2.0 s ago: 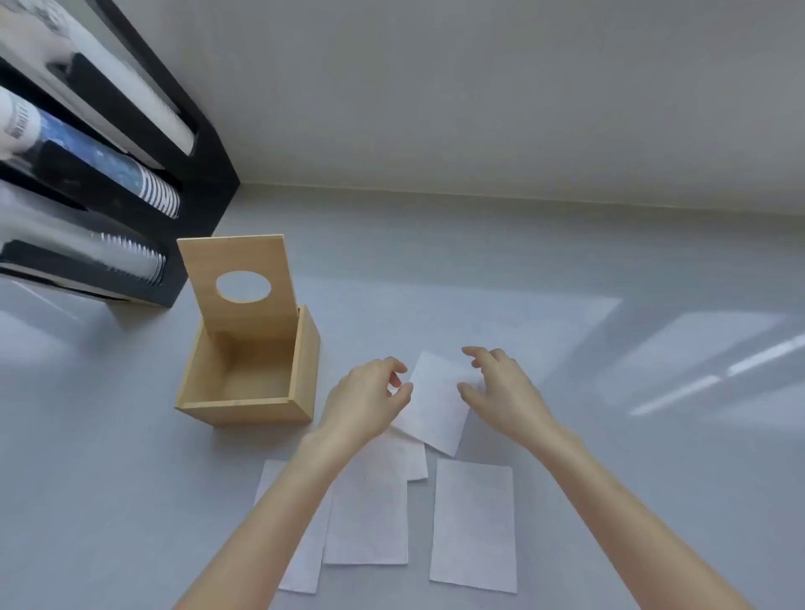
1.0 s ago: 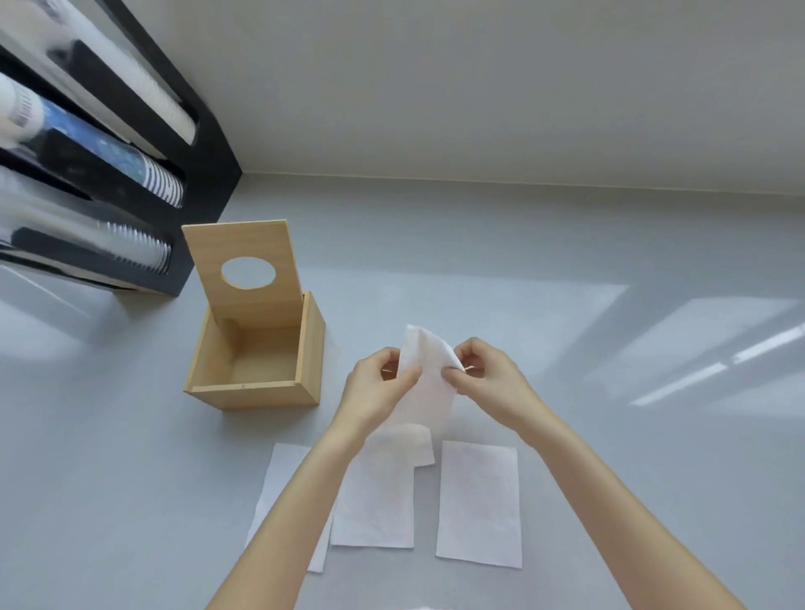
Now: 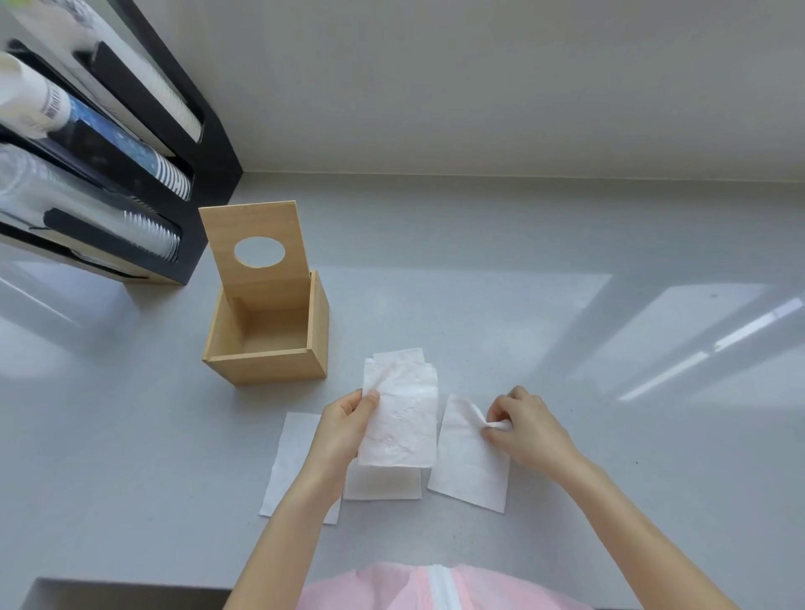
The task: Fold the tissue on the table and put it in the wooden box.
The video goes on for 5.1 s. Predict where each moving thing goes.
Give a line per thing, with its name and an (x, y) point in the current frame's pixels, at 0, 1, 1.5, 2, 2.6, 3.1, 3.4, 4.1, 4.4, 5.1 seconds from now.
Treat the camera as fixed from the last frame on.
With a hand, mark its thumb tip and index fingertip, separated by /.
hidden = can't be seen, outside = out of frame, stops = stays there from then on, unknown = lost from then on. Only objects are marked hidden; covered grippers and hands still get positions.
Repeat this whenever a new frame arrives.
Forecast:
white folded tissue: (400, 414) (307, 438) (313, 437) (312, 440) (307, 426) (289, 428) (303, 432) (304, 435) (301, 439) (246, 423)
white folded tissue: (472, 455) (329, 439) (296, 438) (296, 440) (291, 428) hidden hidden hidden hidden hidden
white folded tissue: (399, 356) (399, 356) (399, 356) (380, 378) (343, 350) (294, 433) (294, 433) (283, 437) (280, 442) hidden
white folded tissue: (384, 482) (384, 482) (384, 482) (384, 482) (384, 482) (384, 482) (384, 482) (399, 447) (390, 421) (291, 444)
left hand: (377, 388)/(397, 402) (299, 399)/(341, 407) (291, 415)/(311, 410) (292, 418)/(310, 413) (286, 410)/(307, 405) (288, 405)/(319, 401) (311, 420)/(321, 405) (293, 423)/(306, 410) (288, 426)/(301, 413) (262, 428)/(287, 419)
right hand: (487, 422)/(487, 419) (356, 398)/(358, 402) (409, 362)/(423, 365) (411, 386)/(422, 389) (390, 343)/(392, 342) (331, 420)/(331, 413) (334, 419)/(332, 414) (407, 431)/(418, 422) (403, 402)/(406, 387) (303, 422)/(290, 416)

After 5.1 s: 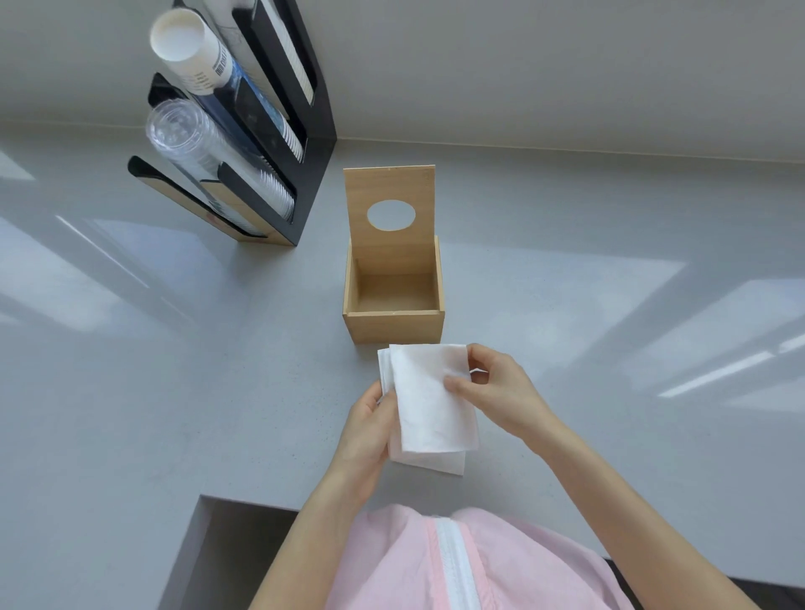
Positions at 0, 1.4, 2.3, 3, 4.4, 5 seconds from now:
white folded tissue: (387, 375) (367, 400) (382, 407) (381, 374) (404, 276) (397, 295)
white folded tissue: (433, 397) (367, 399) hidden hidden hidden hidden
white folded tissue: (433, 462) (437, 399) (390, 405) (380, 374) (403, 275) (397, 295)
left hand: (408, 380)/(425, 375) (350, 390)/(363, 379) (351, 374)/(387, 373) (367, 367)/(376, 349) (366, 254)/(360, 261) (362, 284)/(367, 284)
right hand: (445, 378)/(439, 370) (462, 381)/(461, 378) (401, 385)/(409, 349) (402, 380)/(399, 378) (444, 249)/(446, 254) (436, 277)/(425, 284)

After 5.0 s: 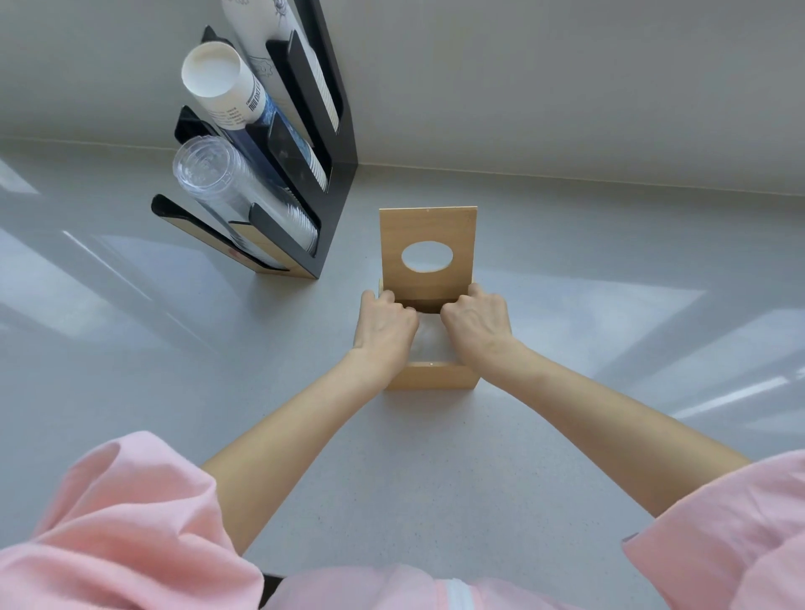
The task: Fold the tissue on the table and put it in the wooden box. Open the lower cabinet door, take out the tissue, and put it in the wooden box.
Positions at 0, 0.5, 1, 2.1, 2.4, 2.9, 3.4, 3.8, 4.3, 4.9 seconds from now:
white cabinet door: hidden hidden hidden (422, 562) (422, 562) (422, 562) (422, 562) (422, 562) (403, 558) (412, 595)
left hand: (392, 326)/(397, 326) (421, 316)/(410, 307) (422, 337)/(391, 358) (441, 515)/(414, 437) (438, 606)/(399, 518) outside outside outside outside/(458, 550) outside
right hand: (471, 321)/(463, 331) (457, 301)/(461, 305) (461, 339)/(460, 358) (504, 547)/(500, 465) outside/(503, 526) outside outside outside outside/(538, 566) outside

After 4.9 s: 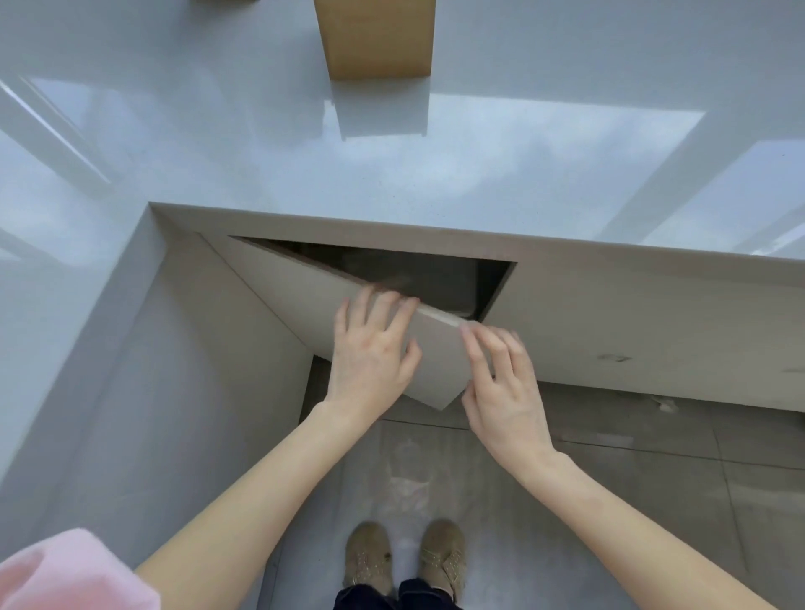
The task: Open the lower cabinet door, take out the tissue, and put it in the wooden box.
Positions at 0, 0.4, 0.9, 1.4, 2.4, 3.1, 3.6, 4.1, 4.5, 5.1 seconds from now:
white cabinet door: (371, 321) (304, 353) (266, 383) (223, 406) (187, 345) stops
left hand: (406, 342)/(406, 307) (363, 408)/(351, 398) (267, 473)/(269, 432) (186, 498)/(200, 451) (302, 431)/(271, 365) (336, 379)/(311, 320) (356, 345)/(334, 298) (351, 314)/(333, 283) (361, 273)/(337, 267) (363, 275)/(344, 267)
right hand: (487, 383)/(471, 327) (408, 467)/(392, 437) (286, 572)/(273, 519) (191, 609)/(176, 550) (340, 476)/(354, 399) (360, 390)/(372, 327) (377, 349)/(386, 299) (382, 312)/(398, 276) (384, 268)/(406, 256) (381, 274)/(399, 268)

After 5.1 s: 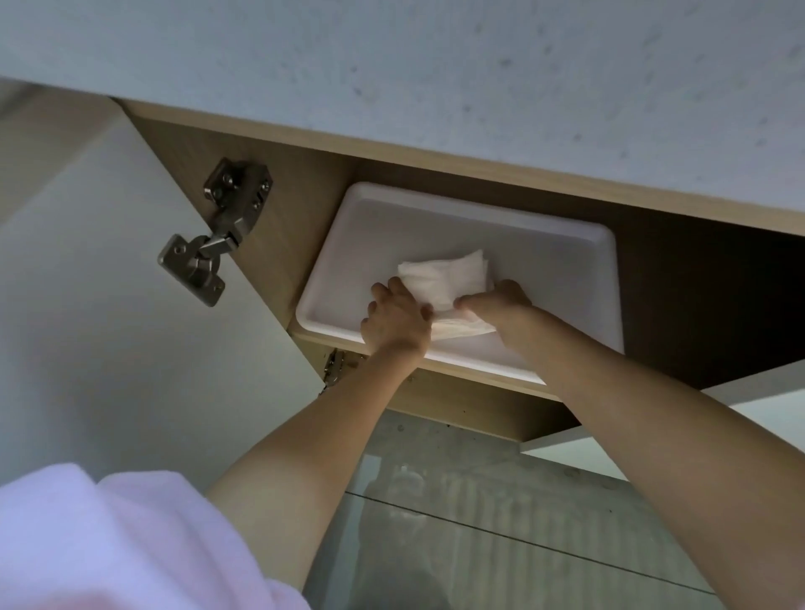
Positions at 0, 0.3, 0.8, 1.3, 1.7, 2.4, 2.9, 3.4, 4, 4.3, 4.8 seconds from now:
thick stack of white tissues: (447, 292) (442, 284) (477, 473) hidden hidden hidden hidden hidden hidden hidden hidden
left hand: (427, 301)/(396, 283) (419, 301)/(383, 278) (431, 396)/(413, 369) unknown
right hand: (457, 302)/(482, 295) (458, 287)/(479, 280) (484, 458)/(493, 409) unknown

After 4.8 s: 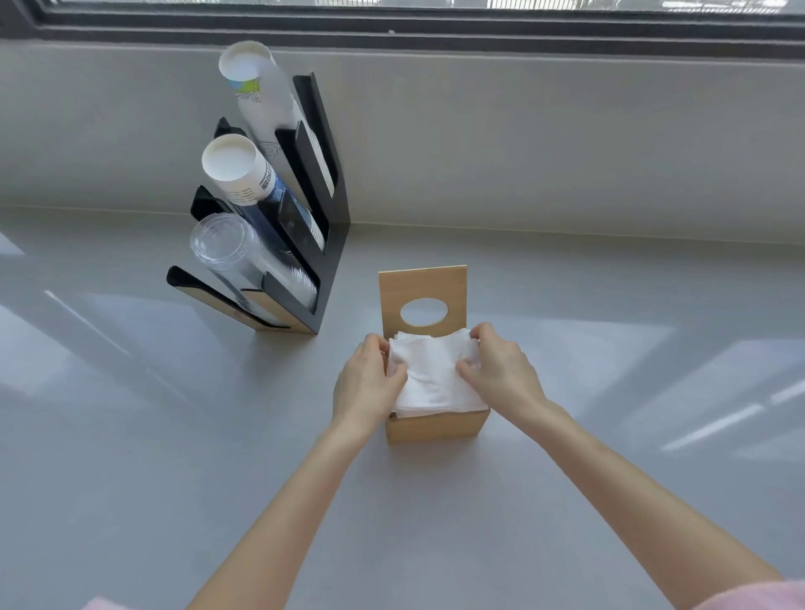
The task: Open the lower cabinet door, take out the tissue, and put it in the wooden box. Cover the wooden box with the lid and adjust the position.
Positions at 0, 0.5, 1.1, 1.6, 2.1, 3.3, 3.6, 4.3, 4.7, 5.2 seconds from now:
thick stack of white tissues: (435, 372) (433, 385) (438, 394) (430, 390) (428, 393) (430, 398) (430, 398) (430, 398) hidden hidden
wooden lid with oval hole: (424, 309) (424, 309) (424, 309) (424, 309) (424, 309) (431, 313) (431, 319) (431, 365) stops
left hand: (396, 358)/(386, 353) (393, 380)/(397, 363) (413, 383)/(411, 373) (396, 392)/(407, 392) (409, 384)/(424, 374) (403, 281)/(401, 271) (402, 295)/(400, 288) (394, 404)/(400, 379) (390, 415)/(403, 387) (399, 420)/(405, 381)
right hand: (468, 357)/(473, 340) (470, 371)/(462, 359) (458, 368)/(444, 365) (443, 394)/(449, 406) (440, 392)/(442, 408) (477, 296)/(466, 273) (476, 305)/(467, 288) (482, 403)/(464, 378) (477, 417)/(465, 388) (471, 425)/(462, 386)

